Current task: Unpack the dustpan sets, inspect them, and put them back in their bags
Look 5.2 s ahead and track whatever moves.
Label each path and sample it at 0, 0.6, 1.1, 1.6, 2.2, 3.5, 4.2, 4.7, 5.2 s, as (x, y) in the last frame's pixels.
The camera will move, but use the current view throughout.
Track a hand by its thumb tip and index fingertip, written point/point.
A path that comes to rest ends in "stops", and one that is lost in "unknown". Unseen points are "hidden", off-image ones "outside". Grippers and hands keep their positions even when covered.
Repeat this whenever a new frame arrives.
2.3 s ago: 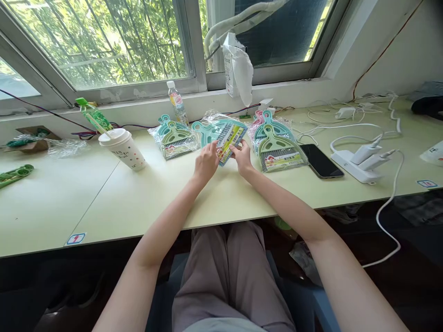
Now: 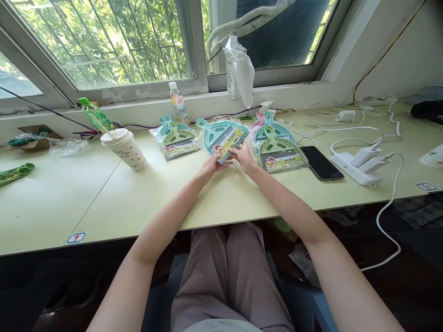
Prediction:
blue dustpan set in clear bag: (224, 138) (225, 135) (220, 135) (215, 138) (218, 136) (219, 136) (219, 137) (219, 137) (217, 140)
left hand: (221, 153)/(227, 151) (215, 144)/(219, 144) (207, 142)/(215, 141) (200, 137)/(208, 136) (212, 142)/(216, 143) (218, 145)/(217, 145) (220, 153)/(217, 146) (218, 151)/(215, 146) (216, 153)/(213, 149)
right hand: (228, 148)/(236, 142) (227, 145)/(236, 139) (225, 146)/(233, 140) (222, 149)/(229, 141) (224, 147)/(231, 140) (224, 147)/(231, 139) (225, 147)/(231, 139) (224, 150)/(230, 138) (224, 152)/(227, 146)

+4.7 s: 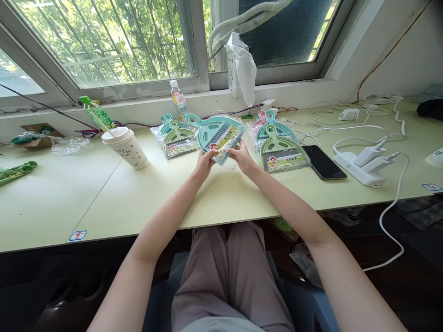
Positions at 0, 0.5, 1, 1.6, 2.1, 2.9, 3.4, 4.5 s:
blue dustpan set in clear bag: (220, 136) (218, 139) (205, 141) (211, 143) (215, 142) (220, 143) (221, 139) (219, 149)
left hand: (219, 150)/(216, 145) (216, 152)/(214, 148) (196, 148)/(195, 144) (202, 154)/(206, 152) (206, 157)/(211, 156) unknown
right hand: (225, 149)/(231, 137) (225, 150)/(228, 145) (238, 143)/(235, 134) (234, 137)/(230, 139) (236, 138)/(232, 137) (235, 142)/(235, 138) (237, 141)/(238, 135) (232, 148)/(236, 140)

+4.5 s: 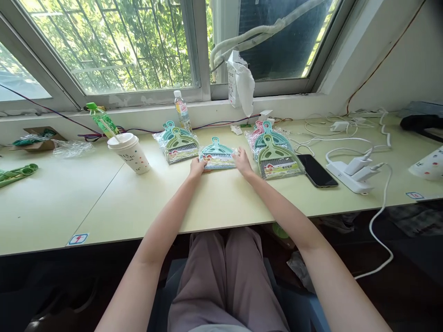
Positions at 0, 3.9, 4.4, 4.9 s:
blue dustpan set in clear bag: (219, 156) (236, 148) stops
right hand: (232, 155)/(236, 148) (324, 163)/(314, 158) (321, 162)/(310, 159) (207, 177)/(204, 168)

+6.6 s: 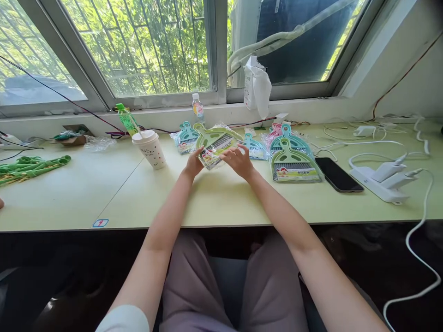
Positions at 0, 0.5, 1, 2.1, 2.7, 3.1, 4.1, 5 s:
green dustpan: (218, 145) (200, 136) (217, 140) (221, 147) (227, 140) (233, 139) (240, 139) (239, 139)
green brush with gray bristles: (217, 143) (200, 135) (217, 139) (220, 146) (227, 139) (233, 138) (239, 138) (238, 138)
clear plastic bag: (218, 144) (200, 136) (218, 140) (222, 147) (230, 140) (236, 141) (241, 141) (242, 140)
yellow-green printed label card: (221, 151) (207, 141) (224, 149) (227, 153) (233, 147) (238, 146) (243, 146) (243, 145)
left hand: (204, 147)/(209, 146) (195, 144)/(197, 142) (203, 144)/(211, 144) (197, 143)/(205, 149) (207, 143)/(216, 153) (229, 167)/(227, 169) (229, 162)/(226, 166) (227, 155)/(222, 161)
right hand: (227, 156)/(218, 160) (230, 154)/(222, 152) (228, 147)/(231, 149) (228, 150)/(230, 150) (233, 144)/(236, 146) (239, 144)/(240, 146) (245, 145)/(246, 145) (243, 142)/(245, 146)

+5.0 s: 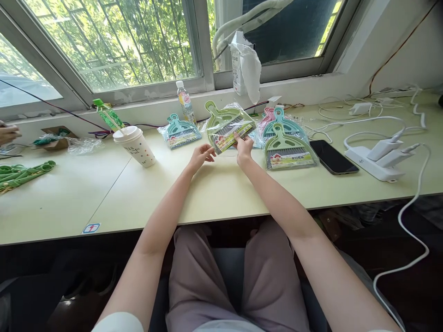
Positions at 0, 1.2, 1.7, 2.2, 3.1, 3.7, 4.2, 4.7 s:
green dustpan: (229, 128) (207, 157) (220, 136) (227, 133) (197, 144) (211, 137) (207, 132) (202, 164)
green brush with gray bristles: (228, 127) (205, 157) (219, 135) (226, 132) (198, 144) (213, 138) (214, 146) (234, 154)
clear plastic bag: (229, 129) (198, 159) (187, 157) (182, 138) (173, 137) stops
yellow-green printed label card: (233, 135) (214, 154) (231, 133) (236, 132) (216, 164) (218, 166) (218, 166) hidden
left hand: (216, 146)/(213, 153) (192, 139)/(187, 138) (166, 150)/(161, 149) (176, 148)/(167, 143) (180, 137)/(184, 138) (210, 144)/(206, 138) (198, 133)/(198, 132) (196, 145)/(193, 152)
right hand: (234, 131)/(236, 135) (209, 150)/(212, 150) (228, 131)/(228, 133) (238, 130)/(238, 133) (213, 164)/(213, 155) (211, 143)/(210, 139) (208, 136)/(213, 138) (222, 141)/(232, 147)

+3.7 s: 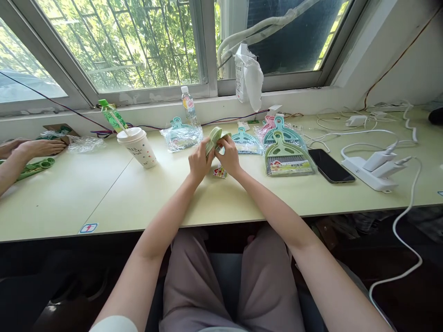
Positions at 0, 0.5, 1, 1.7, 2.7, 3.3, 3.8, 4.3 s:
green dustpan: (213, 141) (210, 137) (203, 168) (201, 170) (202, 170) (207, 169) (217, 171) (218, 172)
green brush with gray bristles: (215, 143) (216, 150) (235, 159) (232, 165) (234, 165) (218, 168) stops
left hand: (213, 148)/(209, 143) (201, 138)/(201, 136) (198, 149)/(195, 156) (195, 155)/(197, 157) (197, 153)/(196, 154) (207, 148)/(207, 151) (213, 155)/(213, 152) (215, 157)/(213, 156)
right hand: (214, 147)/(212, 144) (211, 141)/(215, 143) (224, 146)/(233, 152) (230, 152)/(235, 157) (232, 157)/(239, 153) (212, 154)/(221, 158) (220, 146)/(221, 144) (216, 157)/(217, 156)

